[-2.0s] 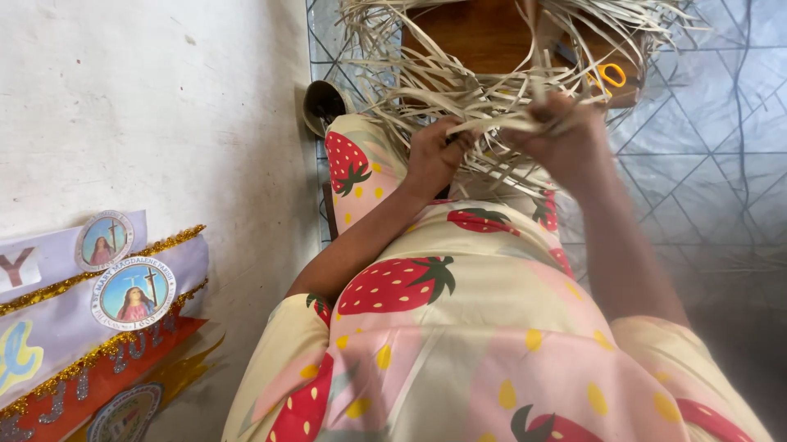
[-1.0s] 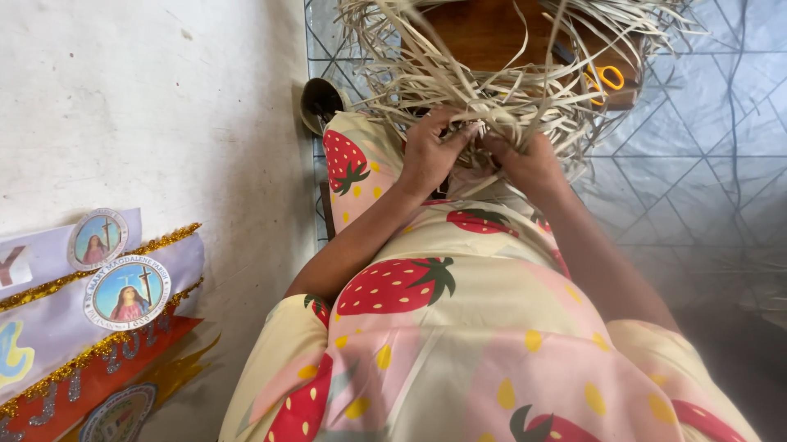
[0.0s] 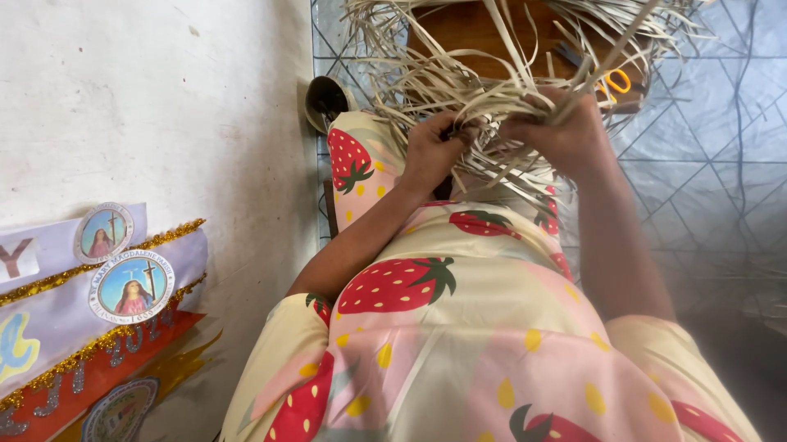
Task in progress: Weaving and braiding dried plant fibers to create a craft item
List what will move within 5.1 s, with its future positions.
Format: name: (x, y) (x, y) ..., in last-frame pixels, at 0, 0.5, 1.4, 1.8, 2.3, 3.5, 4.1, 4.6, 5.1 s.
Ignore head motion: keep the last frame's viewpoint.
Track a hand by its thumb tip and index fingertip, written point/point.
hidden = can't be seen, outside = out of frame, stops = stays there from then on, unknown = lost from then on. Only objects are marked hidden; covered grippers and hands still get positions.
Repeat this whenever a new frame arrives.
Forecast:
left hand: (471, 132)/(472, 124) (476, 128)/(466, 120) (483, 144)/(484, 129) (476, 144)/(480, 132) (478, 143)/(472, 140) (480, 134)/(482, 126) (490, 141)/(490, 134) (474, 132)/(480, 128) (472, 130)/(471, 117)
right hand: (494, 146)/(508, 122) (505, 147)/(525, 134) (498, 153)/(505, 135) (492, 130)/(501, 116) (489, 124)/(494, 117) (500, 152)/(505, 154) (506, 135)/(507, 130) (495, 131)/(508, 101) (488, 160)/(516, 110)

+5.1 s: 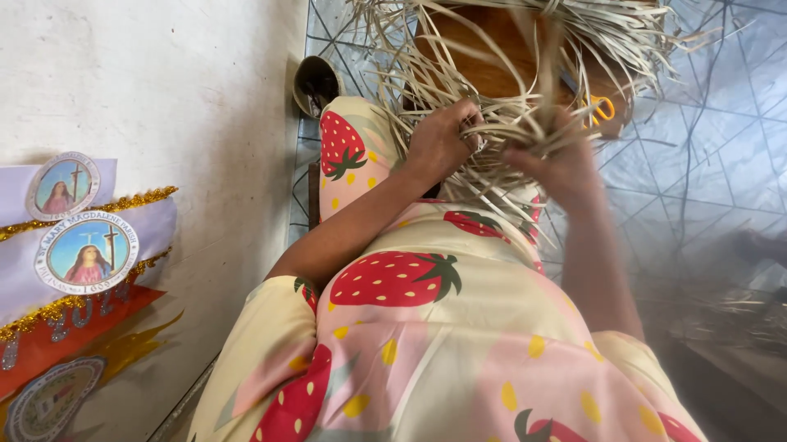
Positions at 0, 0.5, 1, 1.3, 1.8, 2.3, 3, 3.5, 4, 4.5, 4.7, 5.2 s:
partly woven dried fiber craft piece: (492, 140) (497, 139) (488, 131) (479, 143) (484, 148) (471, 153) (489, 123) (484, 122) (489, 124) (498, 139) stops
left hand: (476, 135)/(477, 123) (481, 131)/(488, 121) (478, 87)/(477, 79) (392, 2)/outside (469, 150)/(472, 149) (433, 153)/(420, 139) (468, 150)/(443, 147) (475, 131)/(466, 122) (474, 131)/(463, 119) (486, 141)/(490, 133) (488, 145)/(481, 154) (481, 133)/(445, 145)
right hand: (493, 167)/(525, 122) (580, 202)/(595, 175) (466, 192)/(467, 202) (473, 193)/(474, 204) (465, 192)/(466, 202) (464, 193)/(461, 199) (470, 171)/(470, 171) (469, 155)/(478, 145) (476, 151)/(480, 146) (509, 132)/(506, 127) (490, 119)/(483, 114) (526, 96)/(517, 104)

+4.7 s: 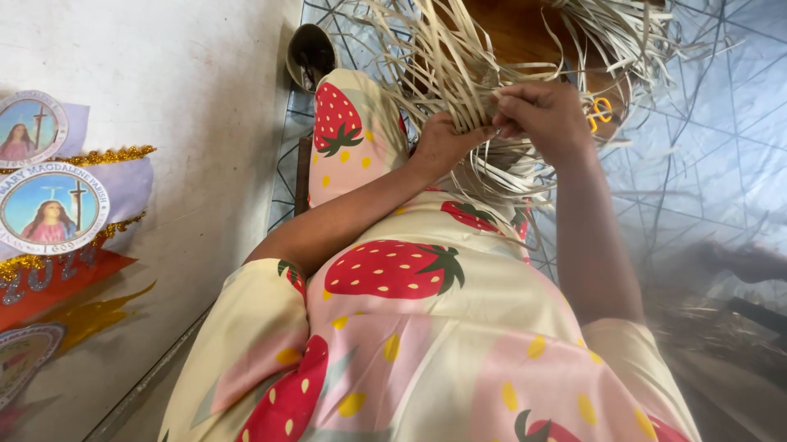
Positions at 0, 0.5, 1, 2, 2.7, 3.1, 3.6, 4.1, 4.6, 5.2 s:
partly woven dried fiber craft piece: (494, 125) (499, 122) (505, 121) (501, 122) (511, 117) (501, 119) (509, 113) (517, 120) (491, 116) (490, 117)
left hand: (491, 130)/(483, 139) (485, 118)/(448, 127) (478, 119)/(466, 124) (499, 105)/(475, 131) (488, 113)/(479, 121) (491, 118)/(490, 118) (487, 111)/(484, 105) (498, 121)/(488, 113) (467, 109)/(463, 95) (461, 124)/(432, 120)
right hand: (499, 102)/(492, 96) (542, 79)/(532, 86) unknown

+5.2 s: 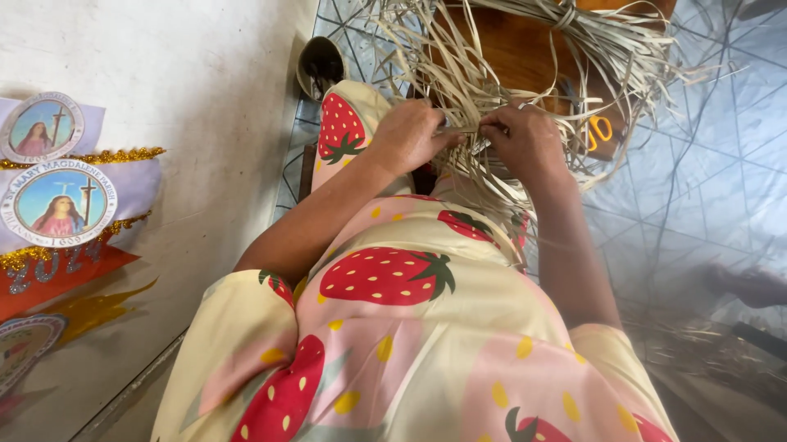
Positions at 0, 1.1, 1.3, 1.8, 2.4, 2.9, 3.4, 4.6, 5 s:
partly woven dried fiber craft piece: (489, 131) (493, 138) (492, 139) (495, 143) (496, 145) (496, 144) (504, 144) (509, 145) (510, 143)
left hand: (460, 137)/(433, 132) (468, 140)/(446, 161) (478, 139)/(467, 152) (477, 150)/(469, 161) (474, 165)/(478, 160) (482, 168)/(477, 161) (476, 154)/(472, 156) (481, 153)/(487, 146) (488, 153)/(495, 145)
right hand: (481, 128)/(483, 119) (490, 145)/(472, 99) (497, 137)/(478, 95) (492, 150)/(494, 105) (492, 161)/(494, 119) (486, 161)/(493, 117) (509, 90)/(536, 50) (565, 155)/(562, 162) (478, 184)/(480, 190)

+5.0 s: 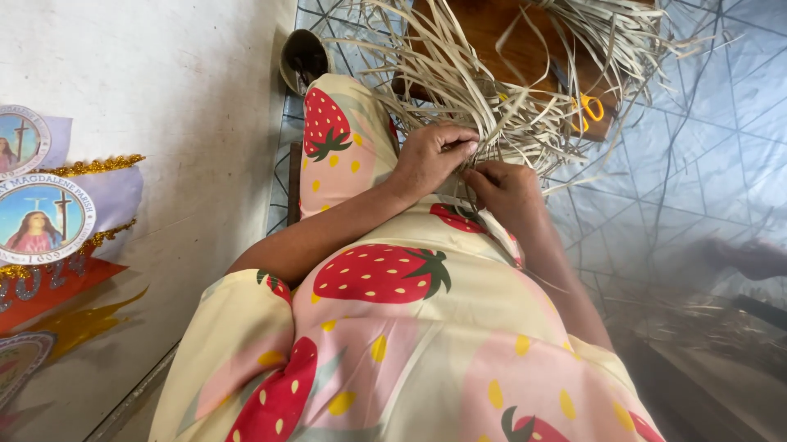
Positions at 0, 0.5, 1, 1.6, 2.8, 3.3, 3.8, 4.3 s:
left hand: (475, 143)/(483, 135) (474, 141)/(489, 133) (470, 151)/(474, 145) (463, 156)/(467, 150) (464, 155)/(466, 148) (465, 149)/(468, 146) stops
right hand: (467, 175)/(470, 182) (504, 139)/(502, 136) (484, 134)/(482, 131) (501, 131)/(510, 118) (510, 173)/(530, 151) (479, 139)/(496, 126) (471, 180)/(488, 181) (481, 172)/(480, 174)

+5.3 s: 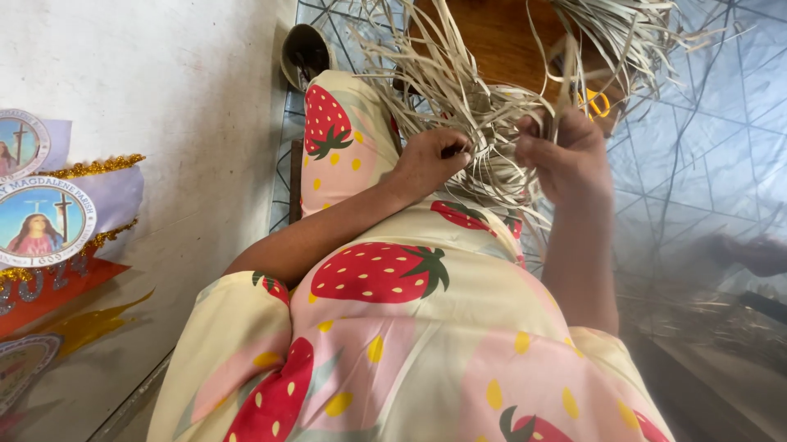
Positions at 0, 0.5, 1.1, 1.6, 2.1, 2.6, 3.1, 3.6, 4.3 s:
right hand: (510, 142)/(517, 121) (477, 150)/(487, 146) (504, 195)/(523, 183) (473, 142)/(498, 123) (474, 178)/(497, 187) (476, 177)/(480, 175) (485, 159)/(493, 163) (464, 139)/(472, 135) (502, 177)/(525, 154)

